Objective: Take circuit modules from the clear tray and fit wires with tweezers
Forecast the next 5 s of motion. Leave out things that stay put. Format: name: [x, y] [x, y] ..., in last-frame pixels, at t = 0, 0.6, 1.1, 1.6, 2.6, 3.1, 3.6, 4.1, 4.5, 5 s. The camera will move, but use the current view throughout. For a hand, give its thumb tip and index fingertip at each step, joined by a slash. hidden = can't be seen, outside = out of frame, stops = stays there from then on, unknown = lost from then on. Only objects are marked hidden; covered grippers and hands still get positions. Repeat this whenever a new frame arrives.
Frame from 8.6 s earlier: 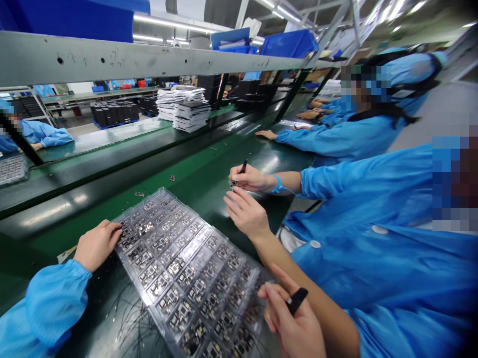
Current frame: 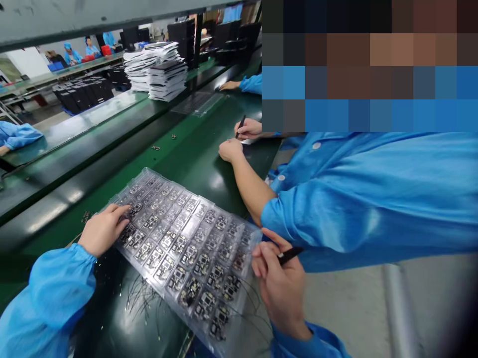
black tweezers: [288, 256] [218, 332] outside outside outside outside outside outside outside [112, 350]
left hand: [126, 218]/[129, 207] outside/[68, 325] outside outside outside outside outside outside outside outside

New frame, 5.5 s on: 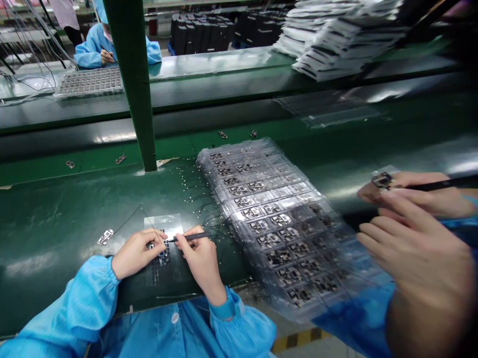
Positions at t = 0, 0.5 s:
black tweezers: [188, 237] [200, 236]
right hand: [178, 235]/[182, 241] [185, 230]/[192, 236]

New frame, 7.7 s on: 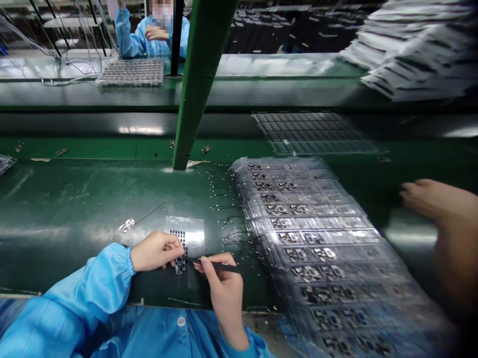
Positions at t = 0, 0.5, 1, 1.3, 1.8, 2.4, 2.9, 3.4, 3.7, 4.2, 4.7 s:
black tweezers: [217, 266] [217, 265] [217, 265] [217, 265] [217, 265] [217, 265] [218, 267] [209, 262] stops
circuit module with black wire: [180, 265] [180, 264] [181, 264] [181, 264] [180, 265] [181, 265] [181, 260] [189, 255] [189, 260] [187, 262] [186, 264]
left hand: [185, 253]/[180, 258] [186, 253]/[180, 257] [186, 253]/[180, 258] [185, 253]/[180, 257] [185, 253]/[180, 258] [184, 255]/[181, 257] [181, 251]/[181, 253] [188, 256]/[189, 256] [190, 261]/[188, 264] [186, 255]/[186, 258] [185, 255]/[187, 259]
right hand: [202, 257]/[206, 264] [202, 256]/[206, 263] [203, 256]/[206, 264] [202, 256]/[207, 263] [201, 256]/[206, 263] [201, 256]/[205, 263] [204, 257]/[208, 265] [189, 263]/[193, 256] [189, 265]/[192, 259] [194, 259]/[196, 253] [192, 258]/[194, 255]

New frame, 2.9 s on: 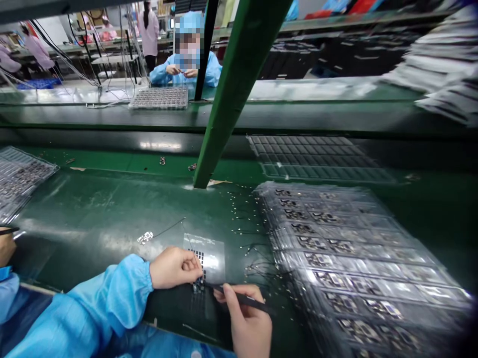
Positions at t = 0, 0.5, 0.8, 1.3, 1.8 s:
black tweezers: [240, 298] [231, 291] stops
circuit module with black wire: [199, 283] [207, 279] [207, 284] [205, 287] [204, 289]
left hand: [199, 273]/[199, 275] [207, 280]/[208, 280] [209, 285]/[206, 289] [204, 278]/[204, 282] [203, 278]/[205, 282]
right hand: [225, 284]/[228, 295] [208, 287]/[212, 280] [207, 290]/[211, 284] [213, 284]/[215, 279] [211, 283]/[213, 281]

